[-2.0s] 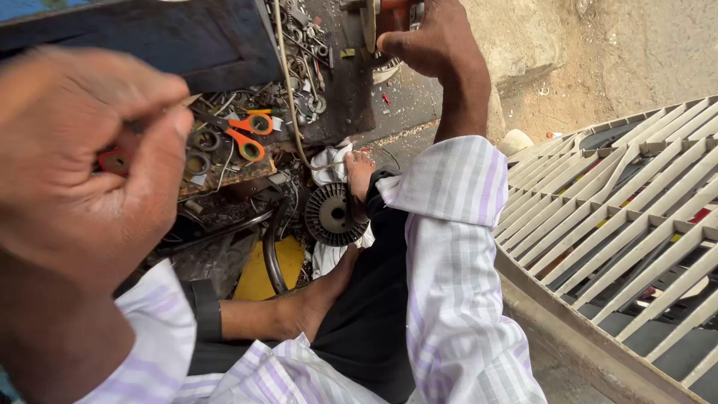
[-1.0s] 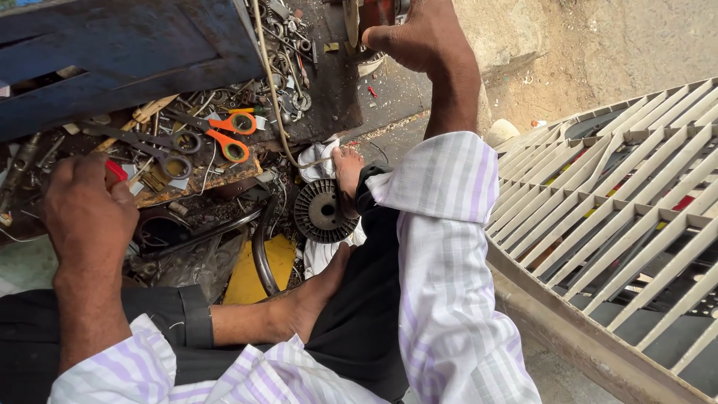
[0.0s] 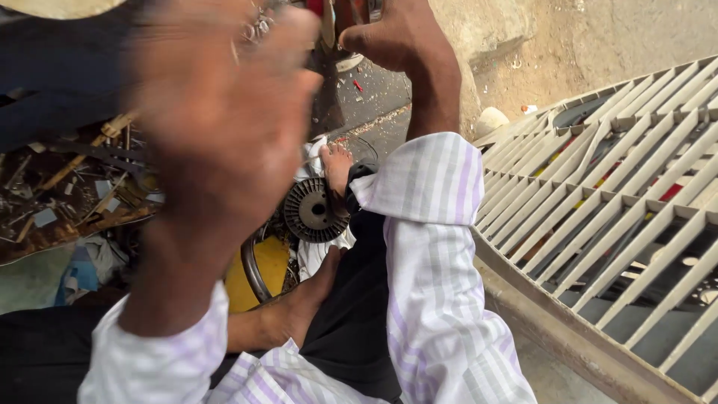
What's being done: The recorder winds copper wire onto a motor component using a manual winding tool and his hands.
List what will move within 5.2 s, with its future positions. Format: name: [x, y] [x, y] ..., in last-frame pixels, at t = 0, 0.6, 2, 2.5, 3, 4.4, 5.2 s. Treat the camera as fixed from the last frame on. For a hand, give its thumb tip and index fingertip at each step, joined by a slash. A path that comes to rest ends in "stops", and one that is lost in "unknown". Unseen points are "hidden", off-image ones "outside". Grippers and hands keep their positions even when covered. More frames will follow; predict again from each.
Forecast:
round beige spool plate: [62, 4] hidden hidden [293, 10] [296, 8] hidden [315, 1]
right hand: [348, 45]/[358, 12] [344, 46]/[353, 10] [307, 28]/[311, 5] unknown

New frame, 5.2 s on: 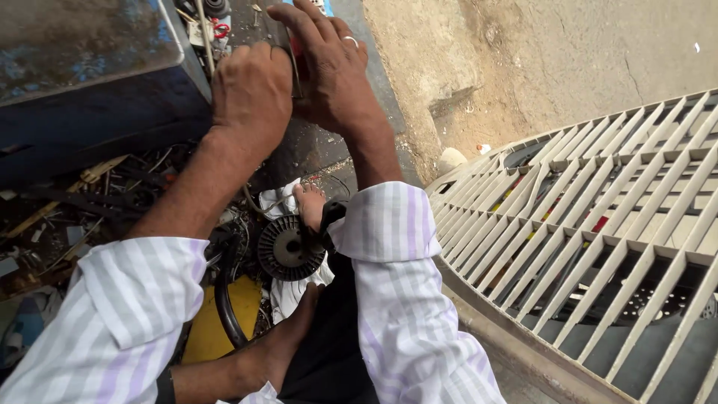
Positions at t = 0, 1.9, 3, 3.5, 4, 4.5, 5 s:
round beige spool plate: [295, 74] [300, 68] [262, 64] [263, 64] [265, 66] [260, 59] [260, 67]
left hand: [275, 69]/[272, 71] [281, 64]/[282, 54] outside outside outside outside outside
right hand: [271, 91]/[276, 11] [300, 105]/[308, 32] [268, 73]/outside [271, 46]/outside [262, 37]/outside [263, 37]/outside [255, 35]/outside

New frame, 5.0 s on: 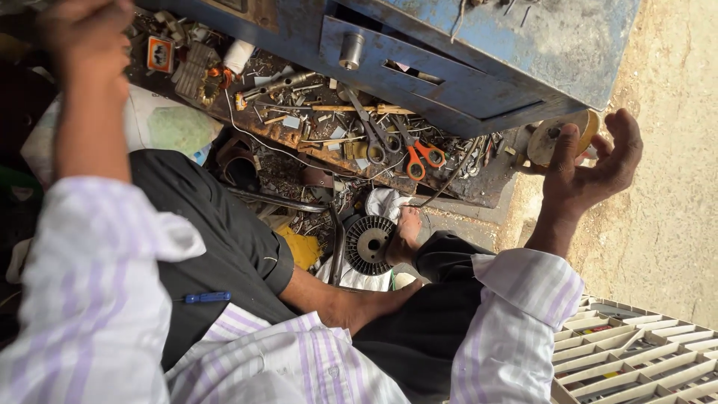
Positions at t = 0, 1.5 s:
round beige spool plate: [552, 143] [592, 215]
left hand: [127, 7]/[119, 2] [394, 296]/[409, 244]
right hand: [571, 126]/[618, 114] [590, 272]/[585, 263]

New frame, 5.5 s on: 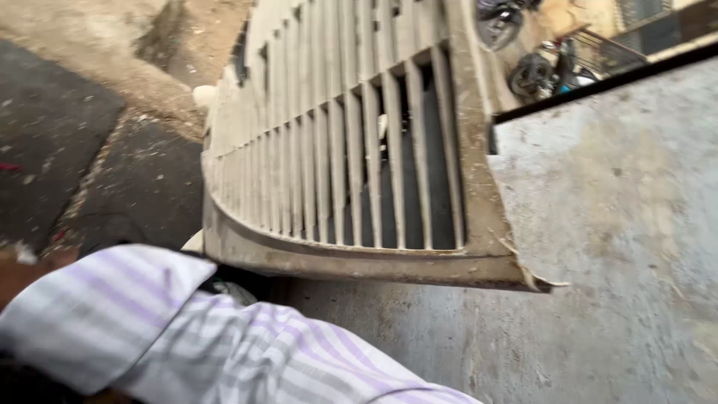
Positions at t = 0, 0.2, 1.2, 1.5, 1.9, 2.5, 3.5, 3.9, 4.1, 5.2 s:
right hand: outside outside outside outside outside outside/[2, 154] outside outside outside/[39, 127] [14, 0]/outside

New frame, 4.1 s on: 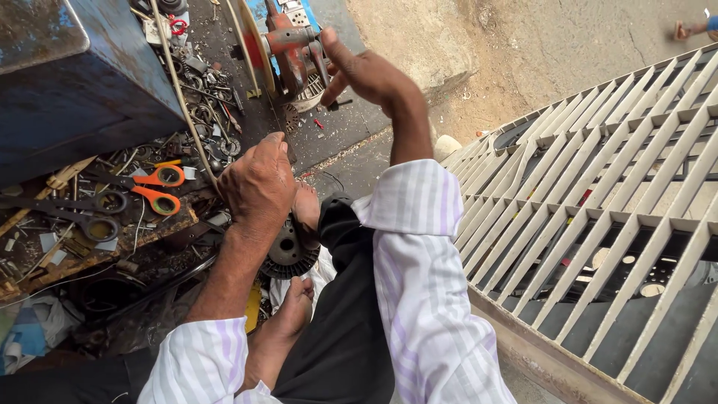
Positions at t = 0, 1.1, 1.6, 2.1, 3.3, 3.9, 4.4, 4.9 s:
right hand: [331, 33]/[325, 92] [373, 9]/[303, 47] [348, 16]/[317, 35] [338, 27]/[311, 76] [336, 25]/[316, 43] [340, 25]/[302, 62] [353, 21]/[317, 84] [383, 4]/[303, 12]

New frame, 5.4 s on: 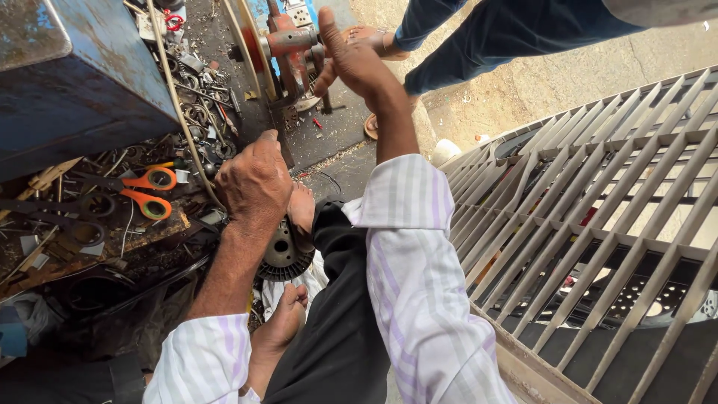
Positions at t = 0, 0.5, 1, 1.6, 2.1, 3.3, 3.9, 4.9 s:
red hand-cranked coil winder: [288, 48] [308, 47] [324, 53] stops
small red spacer block: [254, 49] [273, 54] [291, 58] stops
round beige spool plate: [242, 48] [261, 52] [279, 57] stops
left hand: [275, 144]/[271, 134] [289, 135]/[287, 133] [304, 133]/[303, 124] [310, 134]/[310, 129] stops
right hand: [329, 20]/[321, 73] [345, 45]/[340, 48] [353, 32]/[355, 72] [353, 32]/[352, 64] [351, 33]/[354, 66] [353, 38]/[352, 75] stops

